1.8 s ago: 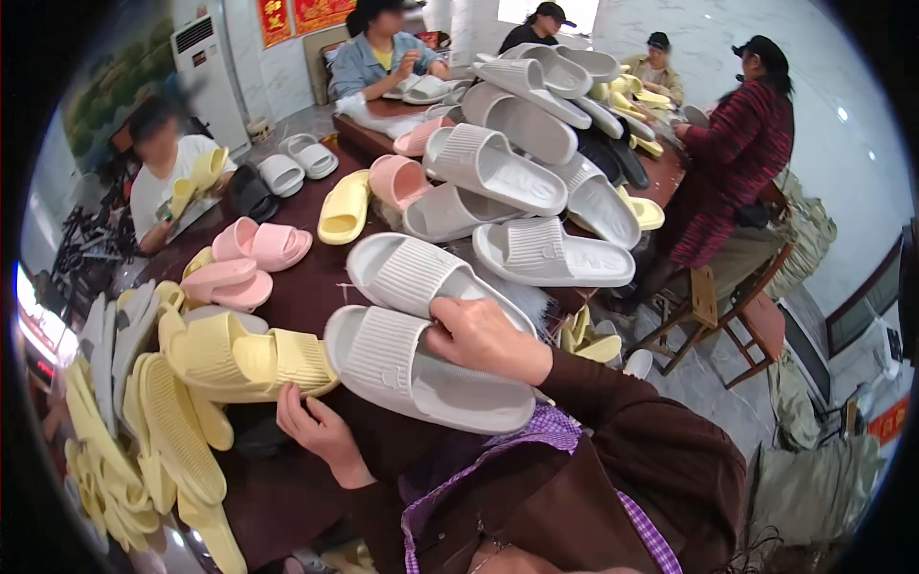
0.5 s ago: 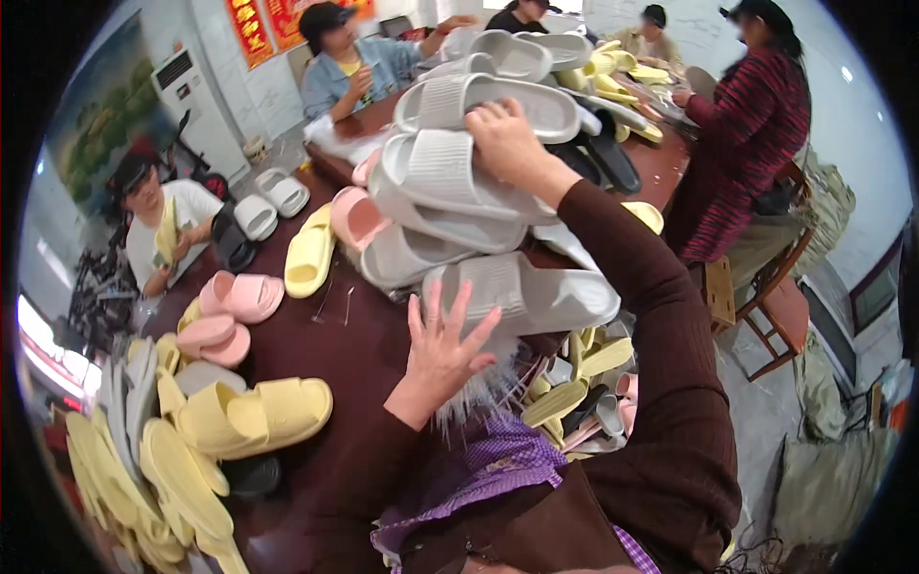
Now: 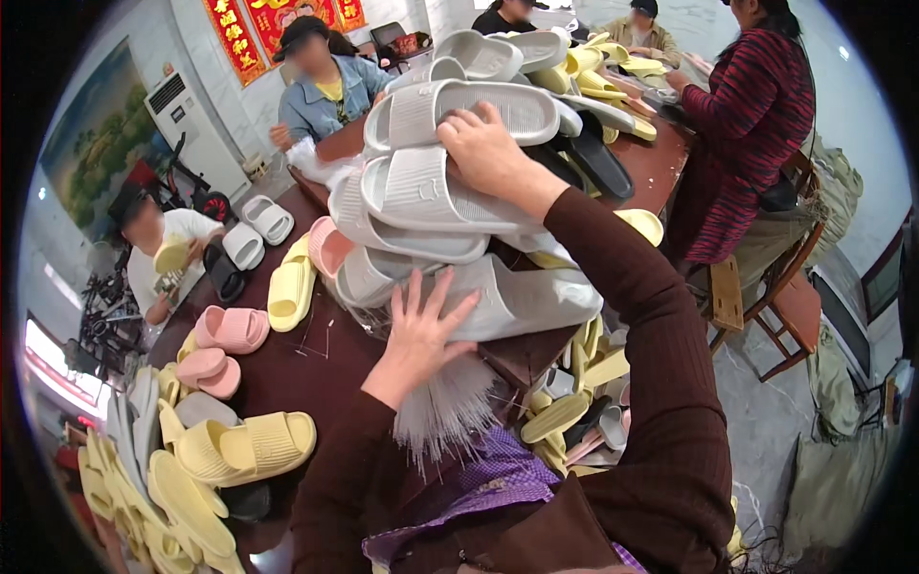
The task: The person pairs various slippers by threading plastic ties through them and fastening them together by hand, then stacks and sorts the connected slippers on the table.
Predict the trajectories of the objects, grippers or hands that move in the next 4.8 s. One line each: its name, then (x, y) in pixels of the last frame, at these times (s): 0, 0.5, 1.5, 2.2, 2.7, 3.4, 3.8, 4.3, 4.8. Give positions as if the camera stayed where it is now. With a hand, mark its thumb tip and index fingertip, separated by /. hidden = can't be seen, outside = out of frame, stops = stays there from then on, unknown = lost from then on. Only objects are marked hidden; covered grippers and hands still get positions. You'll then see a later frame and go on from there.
pair of grey slippers: (452, 158) (465, 135) (489, 111) (469, 141) (476, 128) (486, 108) (489, 96) (502, 109) (533, 165)
grey slipper: (510, 301) (529, 265) (549, 232) (539, 230) stops
left hand: (465, 347)/(476, 297) (485, 302)/(499, 254) (507, 266)/(520, 223) (244, 473)/(191, 376) (162, 494)/(97, 415) (162, 251)/(125, 133) (196, 176)/(164, 61) (229, 142)/(207, 46) (143, 307)/(103, 210)
right hand: (451, 157)/(447, 138) (477, 117)/(475, 102) (497, 100)/(496, 87) (511, 125)/(487, 106) (532, 159)/(512, 129) (531, 160)/(508, 138) (543, 163)/(522, 143) (553, 148)/(533, 132) (557, 144)/(537, 126)

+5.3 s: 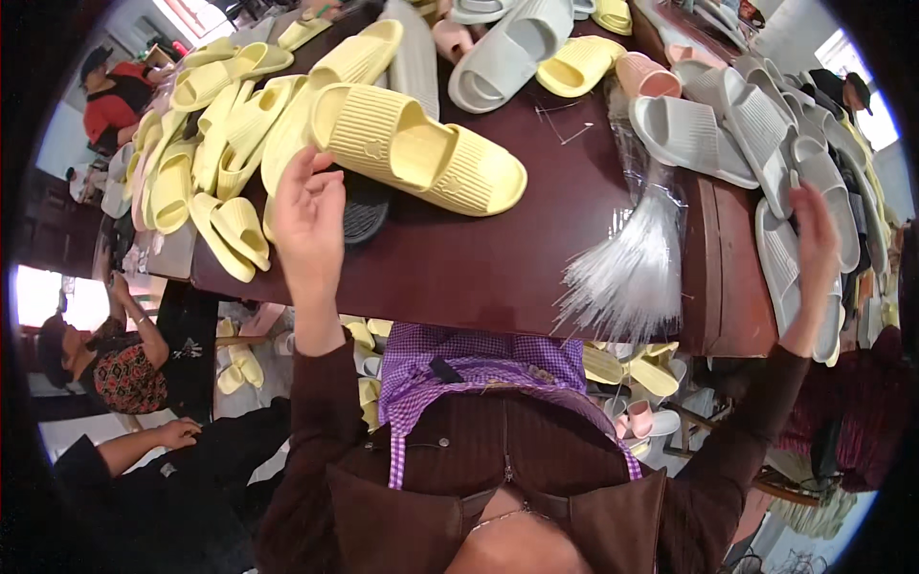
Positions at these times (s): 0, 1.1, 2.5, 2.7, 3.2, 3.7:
pair of grey slippers: (818, 187) (808, 244) stops
yellow slipper: (381, 139) (374, 129) (444, 211) stops
yellow slipper: (467, 172) (520, 155) (542, 245) (529, 241) stops
thin clear plastic tie: hidden hidden (618, 351) (585, 324) (573, 319) (573, 330)
left hand: (333, 174)/(313, 139) (368, 152)/(298, 118) (535, 334)/(555, 308) (517, 328)/(533, 300) (517, 325)/(528, 298) (567, 329)/(584, 311)
right hand: (806, 211)/(805, 187) (572, 160)/(574, 148) (633, 360)/(637, 349) (598, 332)/(597, 318) (589, 327)/(581, 314) (580, 355)/(582, 354)

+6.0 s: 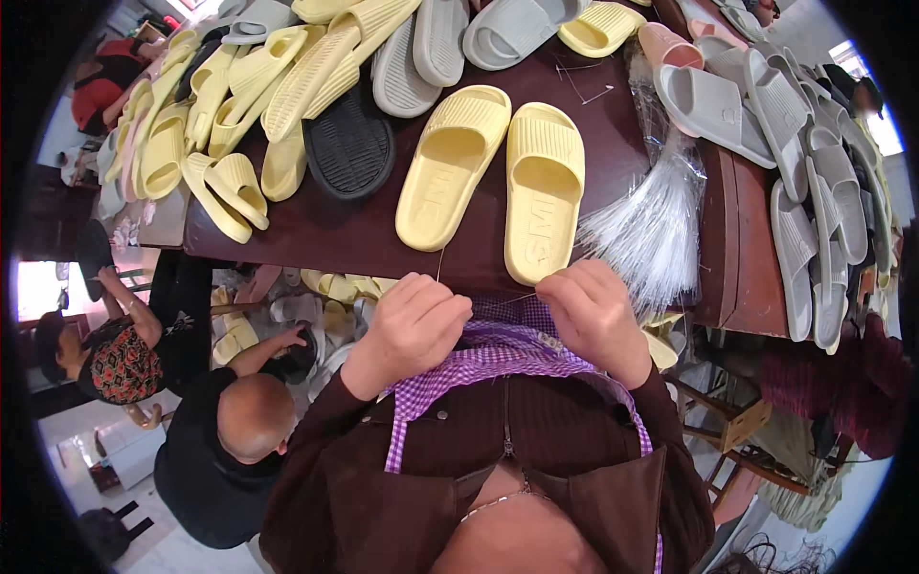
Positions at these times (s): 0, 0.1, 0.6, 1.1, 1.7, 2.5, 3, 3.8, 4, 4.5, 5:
thin clear plastic tie: (503, 300) (502, 295) (506, 218) (507, 177) (527, 162) (518, 123) (550, 86) (551, 114) (552, 112) (551, 117) (550, 127)
left hand: (460, 310)/(465, 300) (464, 304)/(467, 296) (483, 218)/(479, 215) (495, 175)/(491, 172) (498, 176)/(494, 173) (498, 172)/(504, 164) (548, 109)/(552, 97) (543, 107)/(544, 107) (544, 108)/(545, 107) (544, 111)/(545, 109) (546, 125)/(548, 120)
right hand: (552, 295)/(552, 291) (550, 291)/(550, 289) (547, 209)/(545, 203) (609, 176)/(606, 165) (570, 108)/(575, 119) (535, 85)/(536, 81) (559, 94)/(557, 88) (559, 134)/(558, 133) stops

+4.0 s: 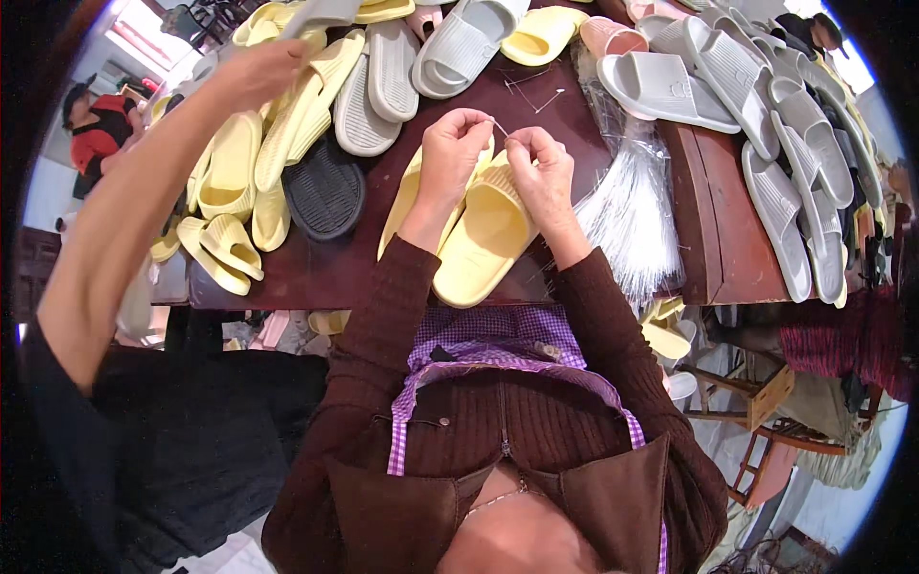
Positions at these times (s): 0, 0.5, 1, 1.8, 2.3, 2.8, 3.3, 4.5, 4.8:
yellow slipper: (409, 194) (409, 194) (409, 194) (444, 200) (447, 197) (756, 180) (737, 212) (730, 233) (730, 233)
yellow slipper: (487, 232) (487, 232) (487, 232) (518, 204) (523, 150) (785, 119) (774, 173) (761, 202) (761, 202)
grey slipper: hidden hidden hidden hidden (204, 201) (204, 201) (204, 201) (213, 180) (248, 235)
yellow slipper: hidden hidden hidden hidden hidden (314, 115) (314, 115) (314, 115) (250, 129)
yellow slipper: hidden hidden hidden hidden hidden (329, 82) (329, 82) (329, 82) (280, 65)
left hand: (491, 123)/(492, 122) (490, 127)/(492, 124) (495, 139)/(496, 134) (416, 174)/(414, 165) (377, 176)/(390, 175) (416, 181)/(422, 181) (416, 181)/(422, 181) (282, 153)/(270, 140) (220, 175)/(212, 163)
right hand: (511, 147)/(511, 146) (509, 146)/(508, 143) (507, 150)/(505, 145) (465, 208)/(488, 198) (486, 167)/(502, 163) (794, 173)/(797, 151) (768, 208)/(771, 183) (536, 313)/(521, 306) (520, 276)/(503, 267)

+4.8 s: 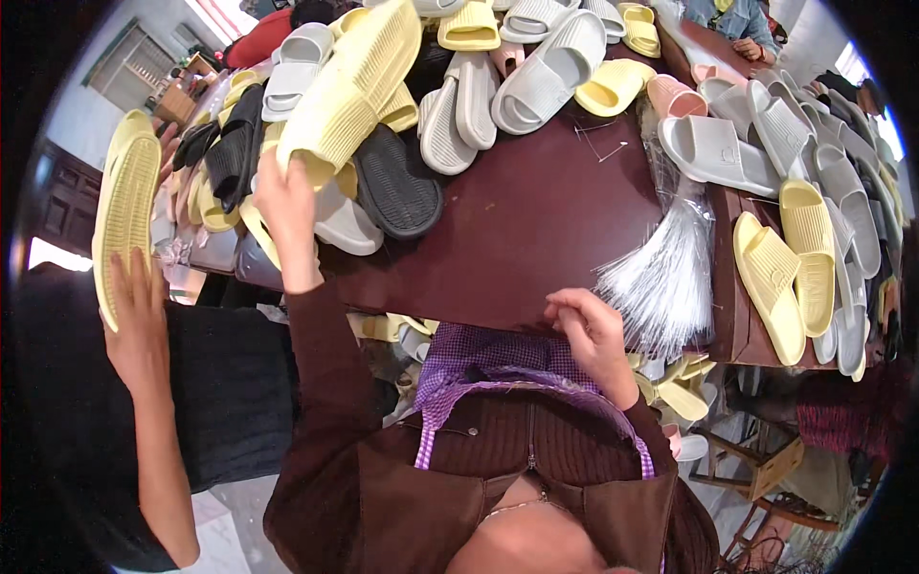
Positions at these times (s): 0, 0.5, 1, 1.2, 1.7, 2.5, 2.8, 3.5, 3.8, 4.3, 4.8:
yellow slipper: (330, 122) (489, 290) (503, 289) (543, 270) (555, 282) (528, 256) (513, 246) (468, 263) stops
yellow slipper: (366, 69) (596, 215) (631, 240) (669, 227) (704, 240) (682, 242) (605, 241) (616, 237) (584, 234) (411, 262) (479, 240)
left hand: (297, 158)/(290, 145) (430, 263)/(453, 253) (620, 144)/(635, 146) (621, 174)/(633, 175) (524, 224)/(538, 211) (529, 176)/(544, 176) (533, 170)/(543, 170) (466, 173)/(469, 156) (499, 265)/(502, 230) (389, 295)/(379, 263) (344, 258)/(298, 246)
right hand: (565, 311)/(552, 299) (632, 221)/(640, 188) (682, 220)/(677, 192) (740, 216)/(739, 194) (804, 222)/(791, 185) (713, 153)/(704, 137) (604, 150)/(602, 140) (615, 145)/(608, 136) (559, 144)/(549, 135) (480, 206)/(467, 179) (473, 295)/(467, 263)

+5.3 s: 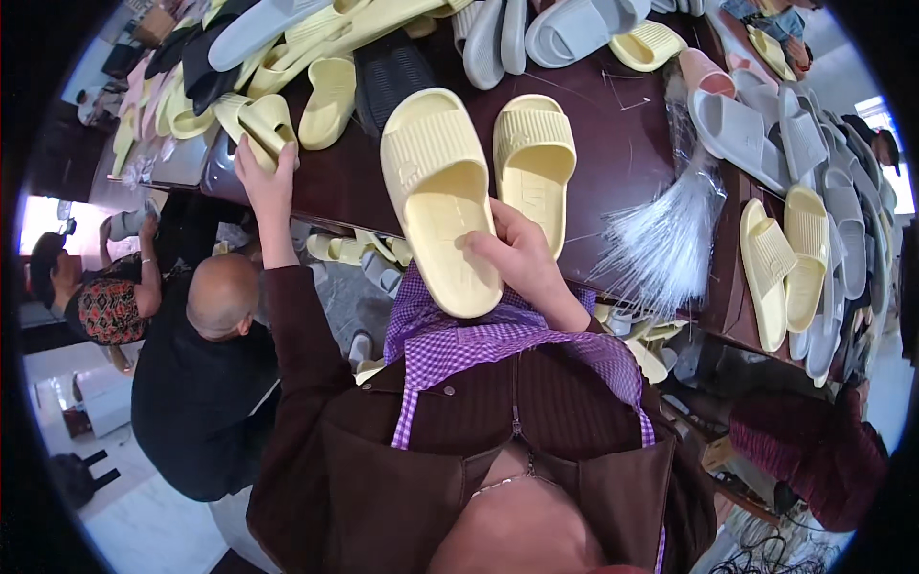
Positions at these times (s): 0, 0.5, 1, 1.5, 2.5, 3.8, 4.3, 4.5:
yellow slipper: (441, 198) (450, 196) (462, 185) (462, 187) (496, 141) (542, 146) (637, 159) (541, 145)
yellow slipper: (327, 102) (327, 102) (325, 101) (333, 95) (365, 168) (416, 146) (545, 154) (610, 107)
left hand: (292, 144)/(245, 136) (320, 170)/(297, 157) (341, 147)/(323, 130) (345, 132)/(313, 111) (317, 240)/(394, 210) (368, 243)/(437, 204) (527, 235)/(500, 174) (532, 224)/(523, 184)
right hand: (469, 241)/(465, 210) (478, 232)/(472, 205) (487, 227)/(479, 199) (489, 222)/(480, 195) (526, 174)/(454, 185) (564, 184)/(502, 187) (649, 207)/(625, 170) (583, 200)/(590, 170)

